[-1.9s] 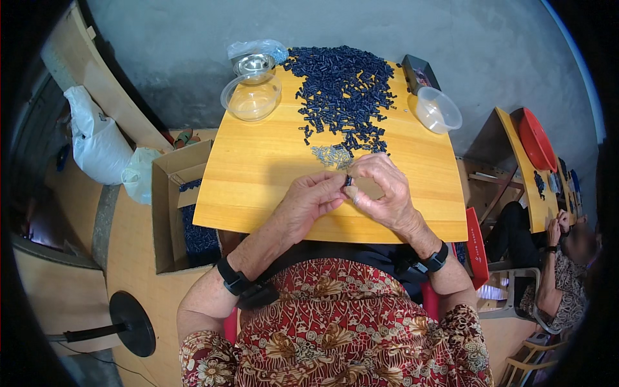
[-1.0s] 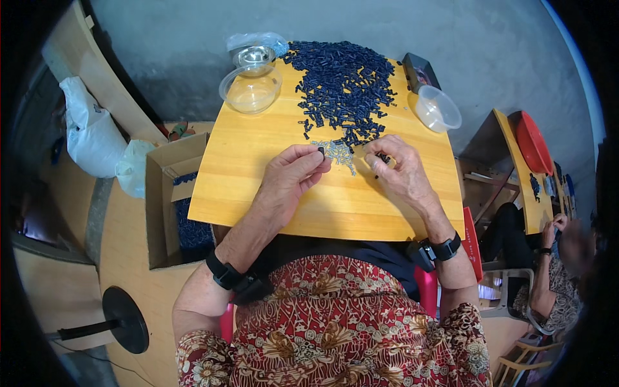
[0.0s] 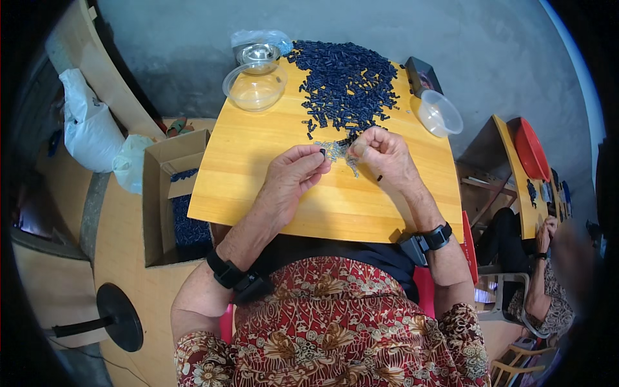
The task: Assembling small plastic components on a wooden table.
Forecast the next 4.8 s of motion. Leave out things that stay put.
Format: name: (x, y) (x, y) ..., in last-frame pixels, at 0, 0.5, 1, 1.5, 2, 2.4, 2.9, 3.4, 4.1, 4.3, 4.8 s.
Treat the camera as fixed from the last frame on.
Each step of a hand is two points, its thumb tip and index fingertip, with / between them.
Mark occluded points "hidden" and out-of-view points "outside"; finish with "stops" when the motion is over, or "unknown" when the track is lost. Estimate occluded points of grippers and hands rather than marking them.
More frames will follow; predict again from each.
dark blue plastic housing piece: (322, 153) (329, 160) (331, 162) (332, 162) (332, 163) (339, 168) stops
left hand: (319, 156)/(319, 151) (325, 163)/(326, 158) (327, 164)/(329, 159) (328, 165)/(329, 161) (329, 166)/(330, 162) (336, 172)/(336, 168) unknown
right hand: (357, 151)/(358, 153) (369, 150)/(370, 150) (372, 161)/(374, 164) (367, 184)/(370, 181) (374, 182)/(374, 179) (370, 183)/(372, 183) (372, 179)/(374, 177) (369, 177)/(370, 173) (365, 175)/(367, 170) (372, 174)/(378, 172) (374, 173)/(376, 169)

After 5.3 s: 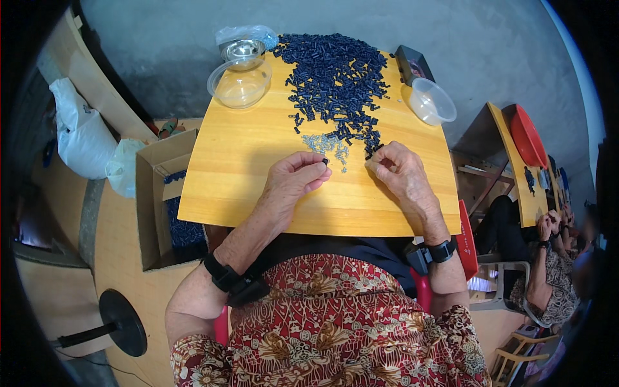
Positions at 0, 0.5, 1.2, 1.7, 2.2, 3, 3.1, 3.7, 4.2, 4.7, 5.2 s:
dark blue plastic housing piece: (325, 162) (326, 162) (342, 169) (340, 168) (337, 169) (340, 170) (342, 171) (345, 174) (345, 174) (342, 172) (340, 173)
left hand: (323, 164)/(324, 160) (323, 165)/(324, 162) (338, 174)/(340, 168) (337, 174)/(340, 166) (336, 175)/(338, 167) (337, 175)/(340, 169) (339, 176)/(341, 170) (345, 180)/(346, 176) (344, 180)/(345, 176) (339, 177)/(341, 172) (336, 176)/(339, 173)
right hand: (377, 167)/(380, 165) (378, 164)/(378, 165) (363, 174)/(363, 165) (357, 175)/(358, 163) (358, 175)/(354, 167) (358, 172)/(357, 164) (358, 171)/(357, 165) (355, 173)/(354, 170) (354, 174)/(353, 173) (350, 181)/(351, 165) (347, 184)/(351, 170)

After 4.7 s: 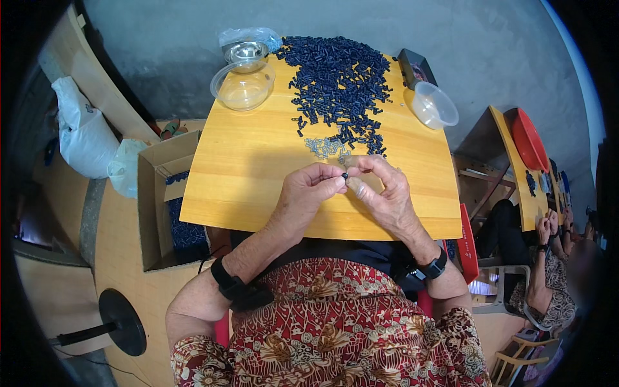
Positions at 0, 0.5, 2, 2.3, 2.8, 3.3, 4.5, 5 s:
dark blue plastic housing piece: (344, 176) (342, 177) (345, 179) (346, 184) (336, 173) (333, 171) (336, 169) (335, 165)
slim dark blue plastic piece: hidden hidden hidden hidden (380, 163) (373, 161) (343, 177) (341, 173)
left hand: (341, 181)/(343, 176) (338, 180)/(341, 176) (340, 181)/(344, 184) (343, 186)/(346, 187) (332, 176)/(335, 175) (330, 173)/(332, 171) (335, 175)/(334, 167) (333, 171)/(331, 164)
right hand: (352, 185)/(353, 169) (349, 188)/(353, 174) (348, 188)/(354, 179) (347, 189)/(356, 183) (399, 152)/(399, 148) (377, 162)/(375, 158) (349, 183)/(348, 168) (350, 180)/(351, 174)

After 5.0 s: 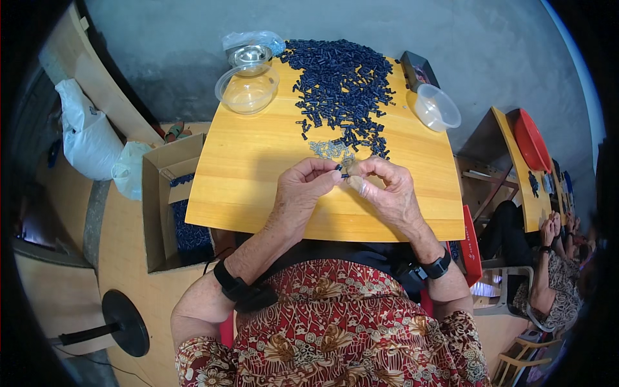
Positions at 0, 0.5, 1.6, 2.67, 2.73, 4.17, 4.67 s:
dark blue plastic housing piece: (339, 167) (338, 168) (338, 168) (341, 171) (341, 172) hidden (346, 179)

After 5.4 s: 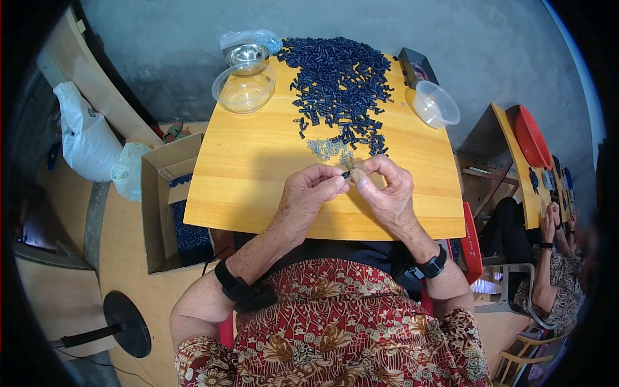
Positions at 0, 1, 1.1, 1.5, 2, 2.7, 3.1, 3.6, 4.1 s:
right hand: (357, 175)/(360, 171) (356, 176)/(360, 173) (356, 175)/(361, 173) (358, 175)/(361, 171) (358, 175)/(361, 171) (359, 176)/(363, 174) (354, 180)/(359, 179) (347, 186)/(354, 178) (344, 188)/(353, 177)

